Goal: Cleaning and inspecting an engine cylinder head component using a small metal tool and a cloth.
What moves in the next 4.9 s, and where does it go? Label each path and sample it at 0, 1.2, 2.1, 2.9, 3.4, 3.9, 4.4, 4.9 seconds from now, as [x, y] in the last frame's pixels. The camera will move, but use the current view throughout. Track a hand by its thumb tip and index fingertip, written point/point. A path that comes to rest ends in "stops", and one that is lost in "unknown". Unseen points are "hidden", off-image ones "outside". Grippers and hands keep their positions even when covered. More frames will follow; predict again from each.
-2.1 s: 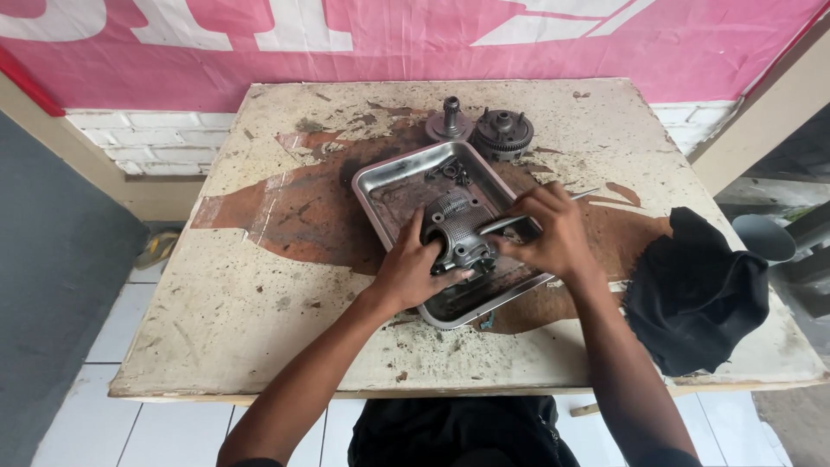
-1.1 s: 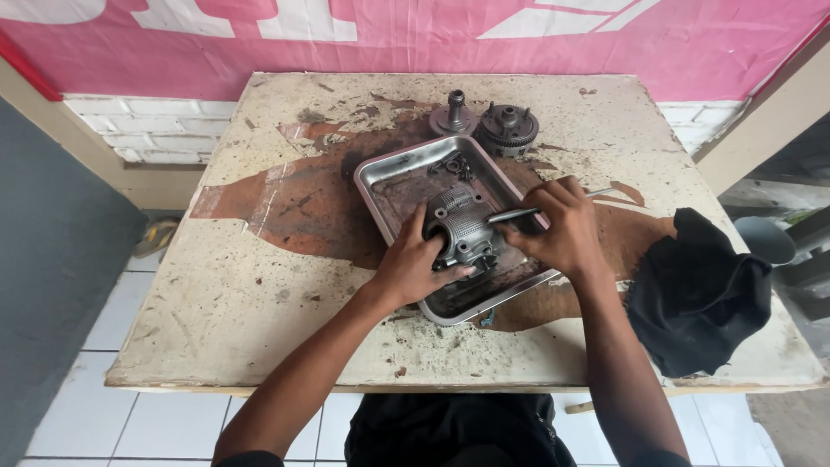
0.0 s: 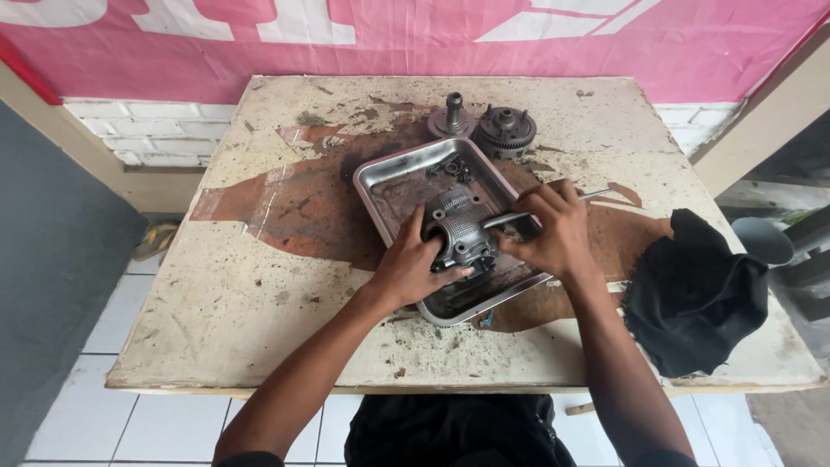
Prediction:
thin metal scraping tool: [543, 209] [495, 228] [507, 227] [542, 211] [534, 212] [529, 213] [528, 212] [520, 220]
right hand: [491, 232]/[517, 214] [445, 257]/[466, 238] [460, 256]/[479, 235] [492, 234]/[515, 216] [489, 237]/[509, 219] [483, 238]/[502, 221] [481, 237]/[498, 220] [473, 248]/[493, 229]

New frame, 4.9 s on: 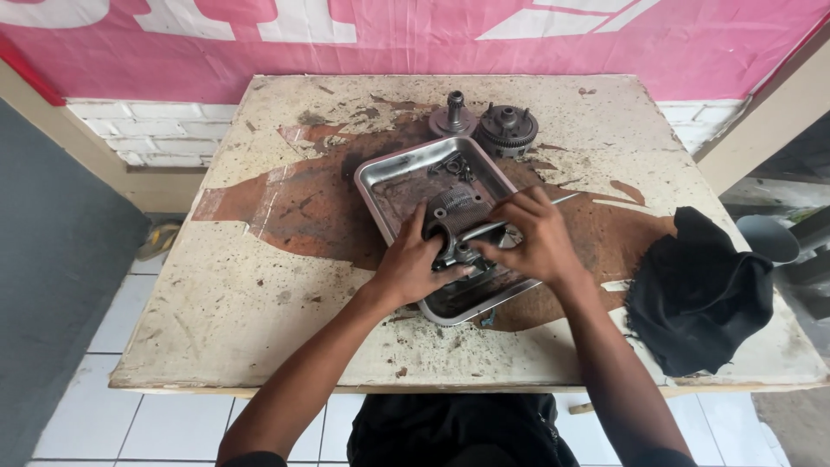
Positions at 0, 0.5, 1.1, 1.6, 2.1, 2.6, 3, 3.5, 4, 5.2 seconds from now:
thin metal scraping tool: [517, 217] [505, 221] [526, 212] [519, 215] [504, 222] [500, 223] [509, 219] [523, 216] [539, 209] [508, 219]
right hand: [471, 245]/[490, 226] [458, 250]/[477, 229] [479, 237]/[498, 220] [471, 241]/[492, 222] [459, 251]/[478, 231] [451, 250]/[471, 229] [457, 244]/[481, 225] [473, 241]/[493, 226] [489, 231]/[507, 215] [458, 242]/[479, 227]

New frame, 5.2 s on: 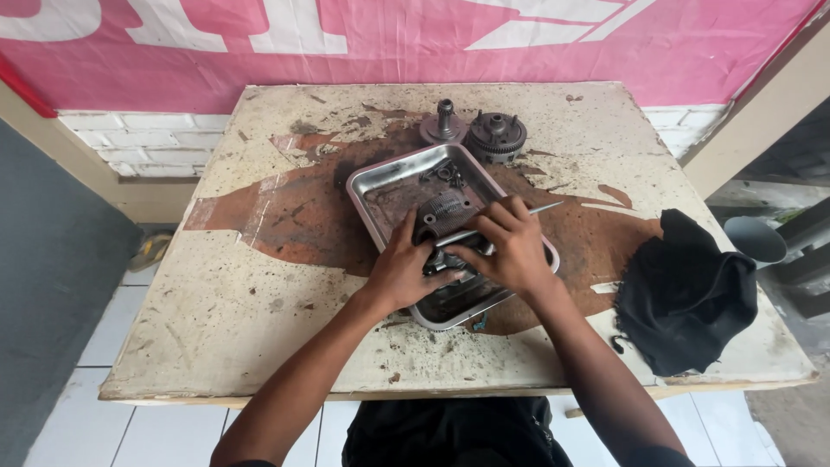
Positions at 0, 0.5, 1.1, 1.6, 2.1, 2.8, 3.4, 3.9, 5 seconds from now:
thin metal scraping tool: [498, 223] [512, 218] [489, 230] [493, 211] [504, 220] [482, 225] [486, 222] [488, 221] [464, 222]
right hand: [450, 248]/[470, 232] [462, 240]/[481, 226] [432, 259]/[459, 237] [434, 235]/[469, 215] [465, 209]/[482, 227] [444, 217]/[462, 230] [451, 209]/[470, 211] [446, 212]/[479, 210] [430, 247]/[442, 229]

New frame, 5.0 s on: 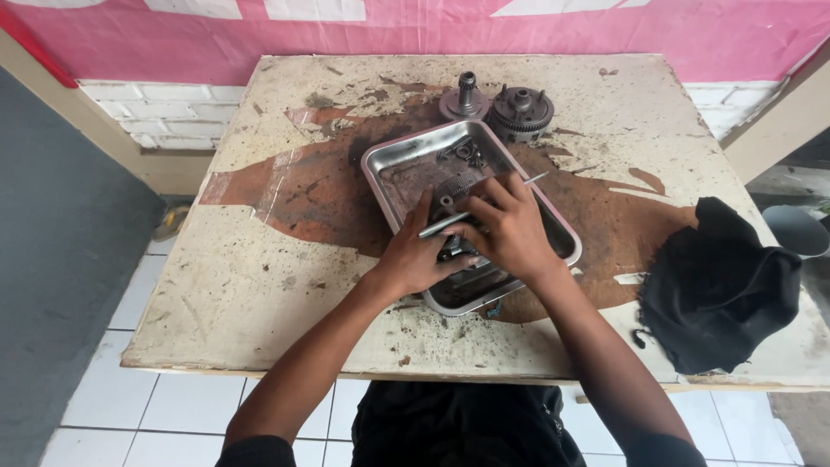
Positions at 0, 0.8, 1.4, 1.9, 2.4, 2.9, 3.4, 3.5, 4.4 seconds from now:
thin metal scraping tool: [484, 205] [545, 182] [533, 191] [547, 190] [541, 187] [542, 184] [552, 180] [538, 187] [531, 188]
right hand: [446, 229]/[460, 211] [512, 201]/[525, 188] [479, 213]/[507, 196] [489, 211]/[517, 198] [484, 208]/[512, 194] [487, 205]/[509, 191] [499, 197]/[522, 181] [484, 208]/[508, 190] [472, 207]/[501, 192]

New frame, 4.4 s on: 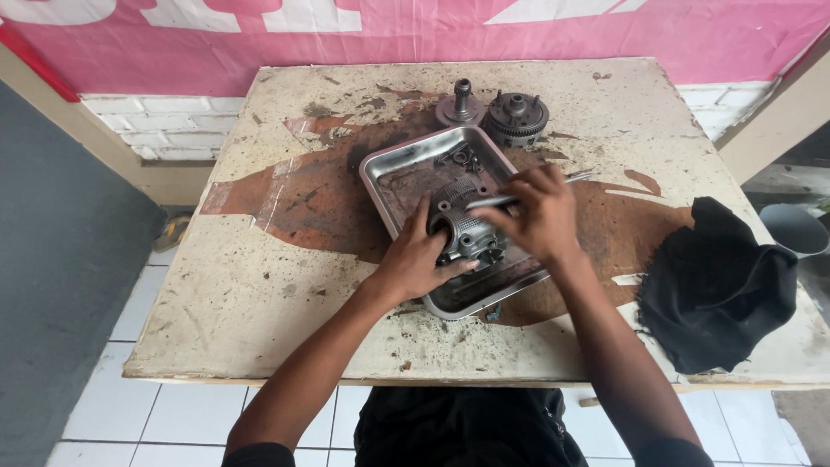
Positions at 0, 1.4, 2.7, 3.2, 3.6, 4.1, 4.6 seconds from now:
thin metal scraping tool: [528, 191] [491, 214] [523, 194] [516, 195] [497, 209] [506, 202] [495, 208]
right hand: [470, 210]/[498, 196] [434, 238]/[453, 216] [478, 208]/[502, 195] [469, 217]/[491, 198] [452, 232]/[472, 209] [453, 234]/[473, 212] [447, 239]/[466, 214]

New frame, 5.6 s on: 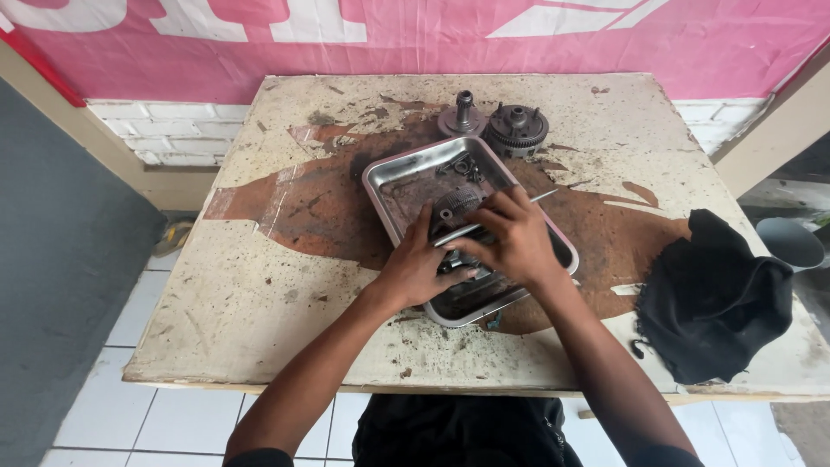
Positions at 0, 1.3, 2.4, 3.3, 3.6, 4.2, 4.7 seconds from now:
thin metal scraping tool: [494, 217] [539, 195] [531, 196] [509, 206] [493, 221] [483, 226] [484, 227]
left hand: [477, 264]/[466, 231] [478, 268]/[451, 240] [474, 268]/[448, 239] [474, 269]/[448, 237] [473, 269]/[458, 238] [465, 271]/[444, 239] [467, 269]/[447, 238]
right hand: [449, 241]/[469, 223] [490, 213]/[517, 199] [481, 215]/[509, 201] [462, 226]/[487, 210] [439, 249]/[462, 226] [433, 250]/[456, 230] [436, 253]/[456, 231]

